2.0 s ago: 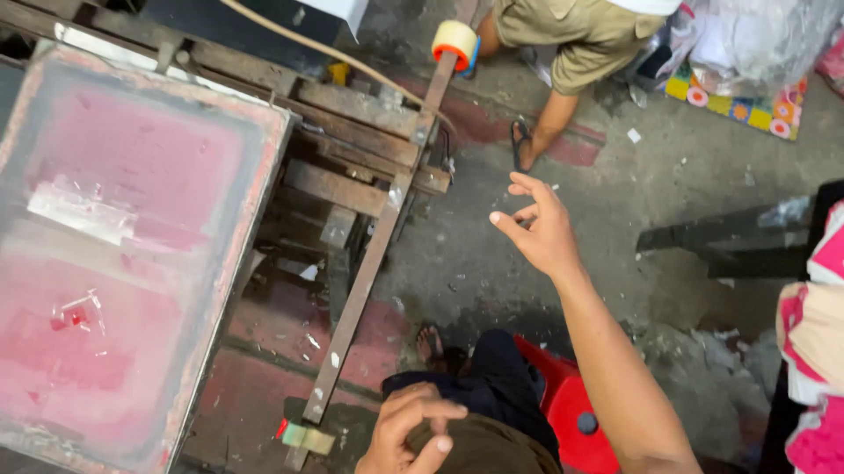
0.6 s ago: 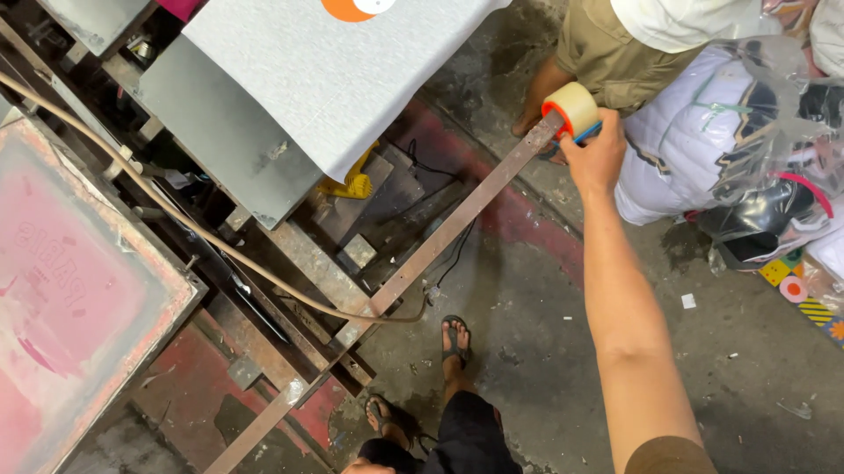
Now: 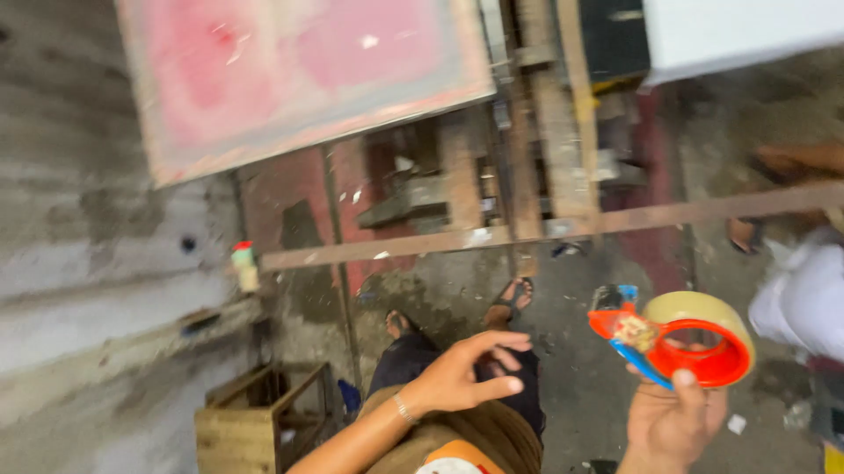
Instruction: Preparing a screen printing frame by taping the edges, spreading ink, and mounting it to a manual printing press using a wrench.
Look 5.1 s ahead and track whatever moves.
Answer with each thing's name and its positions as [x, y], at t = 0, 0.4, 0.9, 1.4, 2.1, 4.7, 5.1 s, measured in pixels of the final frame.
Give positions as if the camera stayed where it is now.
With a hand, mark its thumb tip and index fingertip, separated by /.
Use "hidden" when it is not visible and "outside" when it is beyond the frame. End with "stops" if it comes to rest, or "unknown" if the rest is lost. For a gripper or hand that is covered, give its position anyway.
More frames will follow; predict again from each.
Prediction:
orange and blue tape dispenser with tape roll: [683, 342] outside outside outside outside [209, 414] [209, 414]
left hand: [517, 385]/[526, 340] outside outside outside outside unknown
right hand: [680, 374]/[697, 337] outside outside outside outside outside outside

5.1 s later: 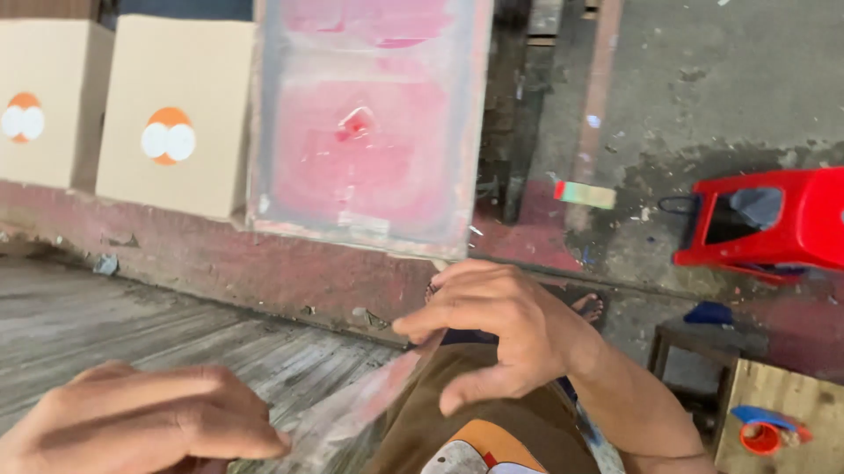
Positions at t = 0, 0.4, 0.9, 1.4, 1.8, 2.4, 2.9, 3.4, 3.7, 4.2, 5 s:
metal screen printing frame with pink mesh: [369, 92] [369, 92] [369, 92] [369, 92] [369, 92] [369, 92] [369, 92] [138, 51] [74, 55] outside [72, 91]
strip of clear tape: [363, 402] outside [166, 133] [189, 120] [190, 118] [178, 118] [178, 123] [145, 140] [89, 180] hidden hidden
left hand: [72, 443]/[109, 457] outside [115, 127]/[112, 126] [146, 103]/[141, 100] [153, 105]/[148, 104] [153, 114]/[140, 105] [148, 129]/[147, 104] [60, 127]/[70, 127] outside/[28, 173] [1, 295]/[21, 296] outside
right hand: [442, 397]/[400, 329] [119, 266]/[125, 265] [208, 131]/[209, 138] [232, 118]/[232, 123] [227, 111]/[227, 119] [148, 123]/[158, 104] [178, 135]/[206, 111] [204, 133]/[226, 137] [132, 171]/[165, 170] outside [234, 169]/[229, 187]

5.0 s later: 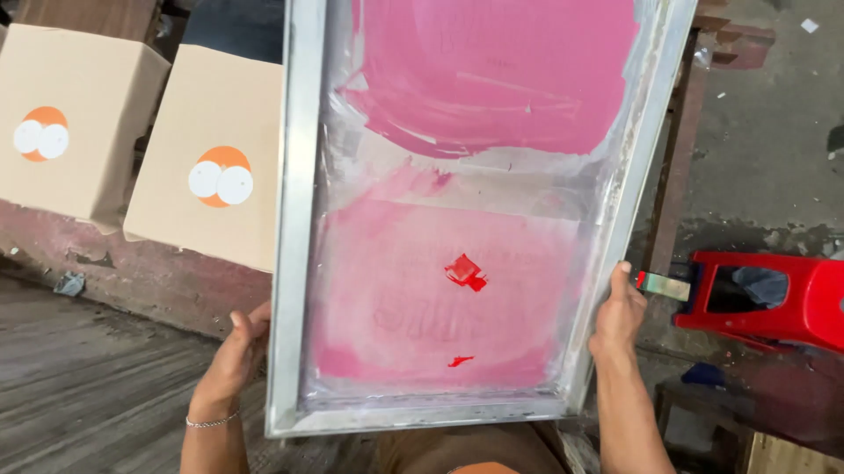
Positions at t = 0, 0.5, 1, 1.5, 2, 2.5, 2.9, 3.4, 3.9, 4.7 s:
metal screen printing frame with pink mesh: [468, 178] [382, 129] [382, 119] [382, 120] [385, 128] [375, 135] [385, 135] [377, 131] [363, 115] [361, 116]
small green squeegee with red ink tip: [663, 286] [663, 286] [663, 286] [663, 286] [663, 286] [663, 286] [527, 195] [365, 153] [357, 152] [347, 145]
left hand: [252, 307]/[299, 290] [259, 149]/[262, 169] [263, 146]/[269, 163] [269, 138]/[269, 155] [284, 153]/[282, 160] [282, 158]/[279, 163] [282, 154]/[279, 161] [284, 148]/[283, 156] [285, 134]/[283, 146] [288, 139]/[286, 148]
right hand: [617, 269]/[596, 283] [491, 195]/[478, 205] [481, 191]/[473, 197] [487, 192]/[485, 195] [476, 183]/[474, 184] [532, 216]/[537, 187] [521, 206]/[534, 187] [366, 160]/[362, 146] [360, 156]/[356, 149] [351, 147]/[347, 146]

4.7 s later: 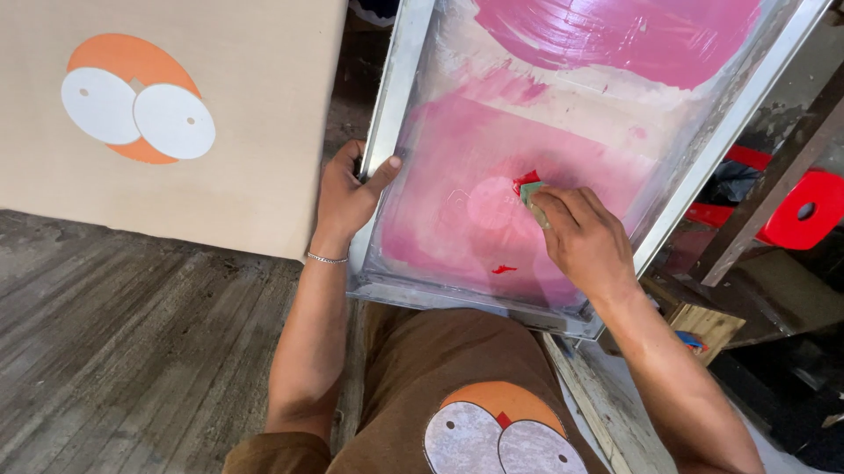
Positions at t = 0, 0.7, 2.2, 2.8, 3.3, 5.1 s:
metal screen printing frame with pink mesh: [554, 125] [557, 122] [556, 127] [567, 126] [561, 118] [823, 277]
small green squeegee with red ink tip: [534, 198] [534, 196] [533, 201] [612, 246] [621, 220] hidden
left hand: [399, 159]/[386, 165] [397, 160]/[385, 166] [397, 160]/[383, 165] [395, 176]/[371, 173] [384, 172]/[366, 184] [634, 272]/[610, 245]
right hand: [544, 205]/[535, 200] [546, 206]/[537, 201] [542, 202]/[538, 198] [630, 246]/[634, 246] [639, 227]/[637, 231] unknown

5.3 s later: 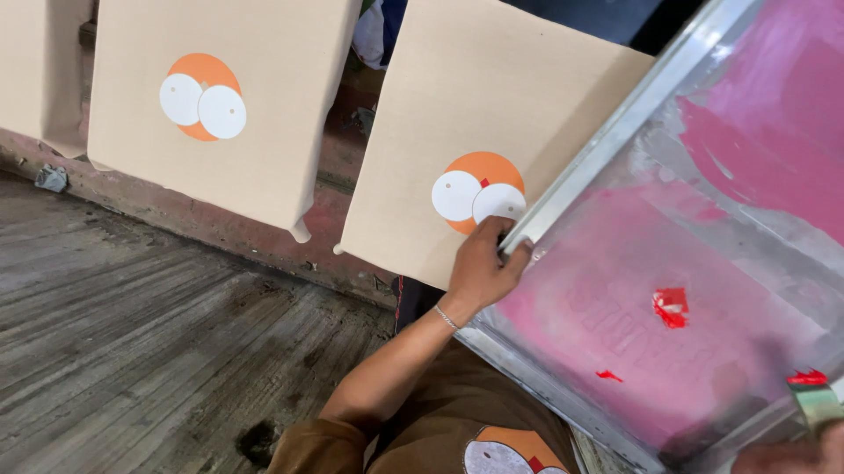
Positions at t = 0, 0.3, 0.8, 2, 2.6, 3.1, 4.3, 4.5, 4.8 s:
metal screen printing frame with pink mesh: [725, 237] [617, 182] [516, 127] [506, 142] [509, 142] [510, 136] [509, 105] [489, 115] [497, 119]
small green squeegee with red ink tip: [818, 402] [696, 313] [599, 247] [590, 241] [591, 239] [592, 238] [607, 224] [585, 225] [589, 227]
left hand: [526, 245]/[514, 233] [416, 215]/[412, 213] [344, 172]/[340, 180] [360, 169]/[349, 173] [362, 165]/[351, 168] [365, 165]/[357, 163] [350, 160]/[340, 175] [332, 159]/[319, 184] [342, 155]/[320, 183]
right hand: [815, 422]/[788, 451] [715, 325]/[712, 329] [616, 250]/[619, 253] [606, 242]/[601, 251] [604, 238]/[601, 249] [608, 238]/[606, 244] [632, 236]/[633, 238] [604, 226]/[596, 235] [606, 228]/[597, 238]

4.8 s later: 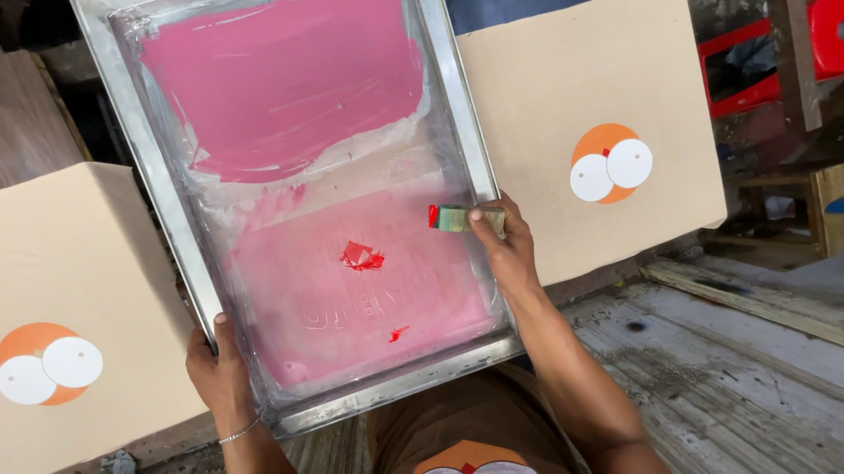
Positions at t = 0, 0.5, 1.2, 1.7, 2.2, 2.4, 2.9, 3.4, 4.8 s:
metal screen printing frame with pink mesh: [323, 191] [331, 189] [339, 201] [335, 208] [332, 204] [323, 209] [320, 208] [317, 210] [337, 207]
small green squeegee with red ink tip: [463, 219] [463, 212] [468, 220] [451, 231] [340, 264] [339, 263] [355, 272] [344, 267] [462, 248]
left hand: [217, 316]/[219, 352] [235, 310]/[233, 334] [231, 303]/[228, 315] [234, 304]/[226, 312] [229, 301]/[224, 307] [232, 300]/[227, 307] [232, 301]/[228, 308] [231, 302]/[227, 309] [229, 320]/[243, 333]
right hand: [474, 211]/[476, 222] [475, 205]/[476, 207] [480, 213]/[484, 218] [457, 226]/[465, 228] [347, 265]/[340, 262] [345, 263]/[339, 260] [367, 275]/[357, 273] [352, 267]/[345, 265] [467, 245]/[470, 239]

